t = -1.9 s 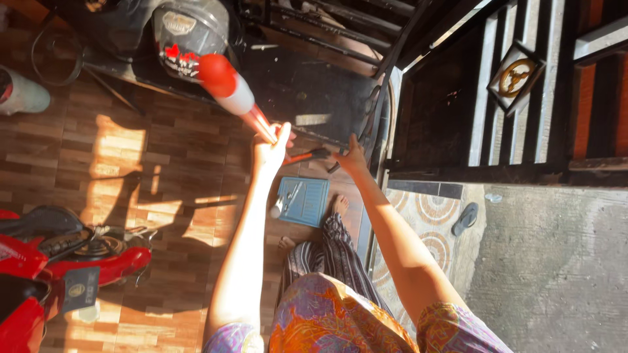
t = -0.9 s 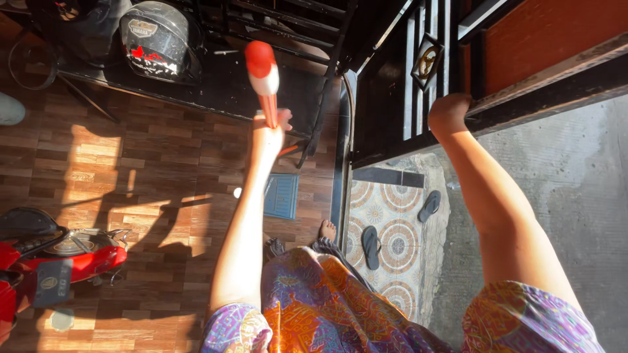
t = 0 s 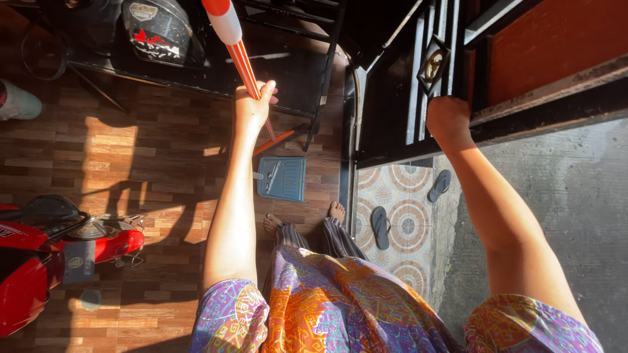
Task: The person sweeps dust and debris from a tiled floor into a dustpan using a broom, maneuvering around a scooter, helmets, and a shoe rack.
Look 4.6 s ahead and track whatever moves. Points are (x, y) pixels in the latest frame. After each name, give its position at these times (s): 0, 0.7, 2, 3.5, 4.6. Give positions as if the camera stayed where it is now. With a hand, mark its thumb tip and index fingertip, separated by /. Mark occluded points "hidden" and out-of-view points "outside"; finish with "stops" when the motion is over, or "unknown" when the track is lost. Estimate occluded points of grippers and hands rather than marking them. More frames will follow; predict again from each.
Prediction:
red broom with black bristles: (255, 93) (285, 90) (287, 157) (270, 85) outside
blue long-handled dustpan: (281, 178) (281, 178) (252, 173) (208, 138) (205, 122)
left hand: (271, 83)/(272, 91) (289, 109)/(288, 105) (230, 193)/(229, 192) (210, 141)/(194, 139) outside
right hand: (438, 117)/(440, 117) (284, 110)/(269, 63) (282, 165)/(276, 155) (294, 67)/(286, 81) outside

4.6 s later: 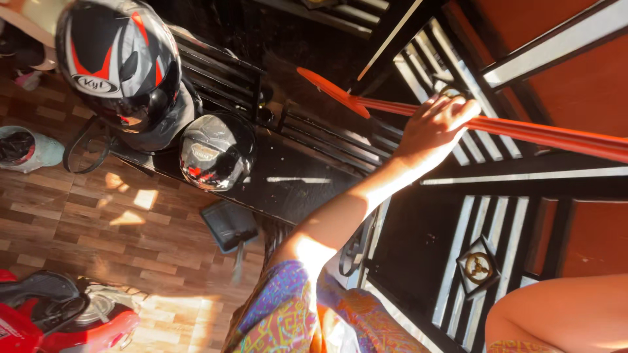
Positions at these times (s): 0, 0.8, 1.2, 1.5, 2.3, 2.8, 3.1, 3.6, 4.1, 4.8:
red broom with black bristles: (481, 124) (395, 56) (368, 76) (350, 97) (363, 106) (380, 93) (371, 103) (394, 99) (416, 108) (445, 106)
left hand: (465, 122)/(472, 110) (381, 72)/(388, 66) (338, 87)/(338, 80) (338, 111)/(336, 109) (355, 121)/(355, 119) (363, 107)/(365, 108) (360, 113)/(360, 115) (380, 112)/(382, 116) (397, 133)/(400, 132) (431, 123)/(437, 117)
right hand: (583, 194)/(540, 195) (482, 17)/(463, 34) (416, 47)/(409, 54) (400, 73)/(395, 77) (410, 87)/(408, 92) (441, 64)/(438, 72) (418, 84)/(412, 92) (457, 68)/(451, 79) (475, 65)/(468, 78) (518, 77)/(498, 94)

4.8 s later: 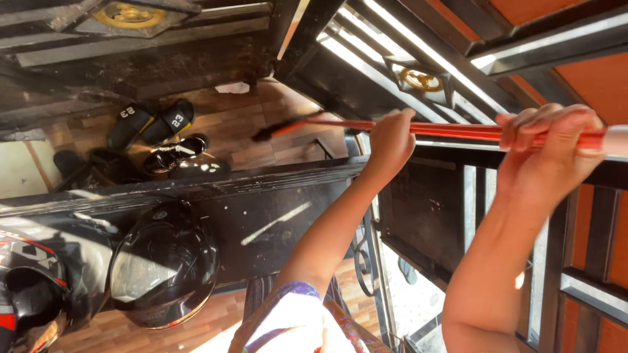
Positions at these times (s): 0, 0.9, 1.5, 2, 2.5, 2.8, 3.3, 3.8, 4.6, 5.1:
red broom with black bristles: (427, 129) (462, 217) (453, 271) (437, 303) (456, 323) (467, 342) (470, 340) (469, 335) outside outside
left hand: (408, 129)/(412, 117) (460, 209)/(464, 208) (463, 269)/(464, 265) (442, 297)/(447, 295) (391, 285)/(385, 270) (366, 274)/(350, 265) (365, 236)/(355, 236) (371, 235)/(363, 227) (430, 333)/(434, 333) (388, 336)/(389, 335)
right hand: (561, 122)/(521, 137) (548, 235)/(524, 247) (524, 307)/(510, 310) (493, 349)/(484, 351) (501, 343)/(482, 341) outside outside outside outside outside

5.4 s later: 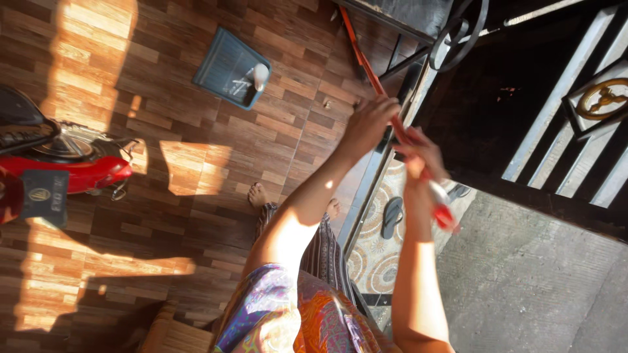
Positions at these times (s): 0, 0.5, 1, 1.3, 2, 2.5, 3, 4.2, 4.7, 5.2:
red broom with black bristles: (391, 113) (341, 118) (336, 145) (289, 80) (284, 95) (339, 136) (272, 207) (410, 172) (393, 230) (418, 198)
blue long-handled dustpan: (234, 69) (230, 71) (248, 84) (233, 131) (214, 200) (214, 219) (181, 287) (279, 199) (277, 190) (275, 179)
left hand: (386, 118)/(395, 112) (271, 87)/(267, 60) (231, 141)/(232, 131) (215, 204)/(216, 192) (238, 290)/(229, 279) (238, 311)/(228, 302) outside (290, 251)/(290, 250) (292, 230)/(292, 231) (292, 221)/(287, 223)
right hand: (413, 156)/(404, 154) (344, 121)/(340, 118) (346, 171)/(344, 164) (311, 111)/(312, 111) (318, 105)/(313, 98) (373, 134)/(370, 121) (294, 197)/(292, 190) (445, 208)/(437, 188) (422, 253)/(412, 235) (428, 218)/(424, 210)

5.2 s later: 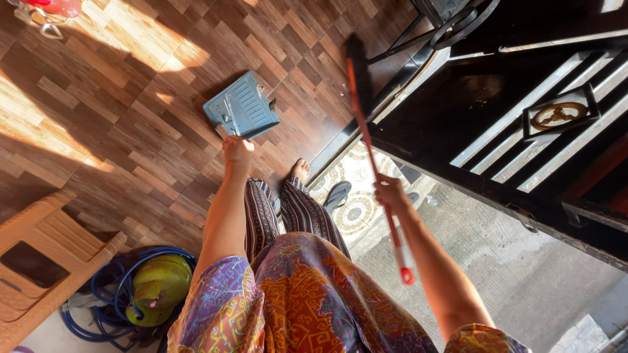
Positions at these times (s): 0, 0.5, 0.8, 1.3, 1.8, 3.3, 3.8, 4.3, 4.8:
red broom with black bristles: (373, 162) (385, 149) (347, 184) (363, 147) (375, 143) (346, 137) (338, 30) outside (347, 22)
blue long-handled dustpan: (241, 108) (263, 104) (258, 111) (248, 112) (247, 112) (214, 96) (214, 65) (215, 56) (219, 72)
left hand: (242, 142)/(236, 142) (246, 137)/(244, 134) (251, 148)/(249, 147) (233, 155)/(231, 152) (228, 155)/(225, 152) (213, 139)/(211, 137) (220, 112)/(220, 112) (219, 104)/(218, 102) (228, 119)/(228, 120)
right hand: (375, 183)/(374, 176) (388, 184)/(389, 167) (360, 206)/(357, 188) (370, 173)/(366, 152) (393, 178)/(389, 153) (368, 167)/(362, 151) (331, 46)/(330, 47) outside (384, 33)/(367, 18)

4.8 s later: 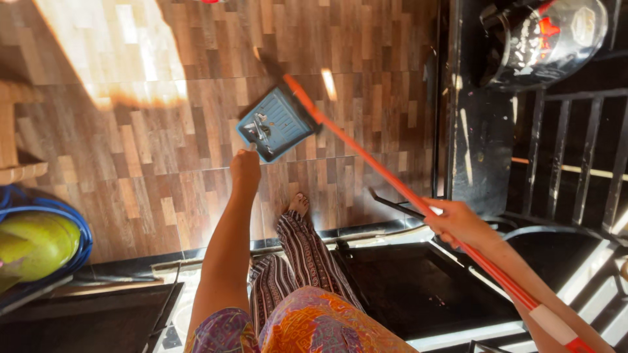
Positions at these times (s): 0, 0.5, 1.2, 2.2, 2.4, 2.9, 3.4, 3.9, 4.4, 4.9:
red broom with black bristles: (402, 188) (351, 237) (208, 170) (180, 243) (216, 221) (354, 158) (324, 210) (342, 254) (292, 290) (272, 236)
blue long-handled dustpan: (275, 125) (243, 166) (156, 242) (196, 260) (204, 258) (248, 254) (182, 240) (177, 230) (174, 238) (129, 223)
left hand: (250, 162)/(249, 161) (240, 202)/(241, 200) (172, 296)/(165, 287) (210, 312)/(198, 294) (216, 311)/(209, 298) (240, 306)/(238, 299) (188, 282)/(186, 277) (168, 272)/(169, 272) (162, 276)/(162, 274) (117, 268)/(123, 253)
right hand: (424, 219)/(417, 196) (370, 262)/(361, 238) (219, 184)/(218, 176) (205, 238)/(191, 235) (239, 221)/(218, 214) (384, 171)/(379, 153) (340, 229)/(343, 223) (360, 281)/(365, 269) (316, 313)/(318, 300) (286, 281)/(287, 259)

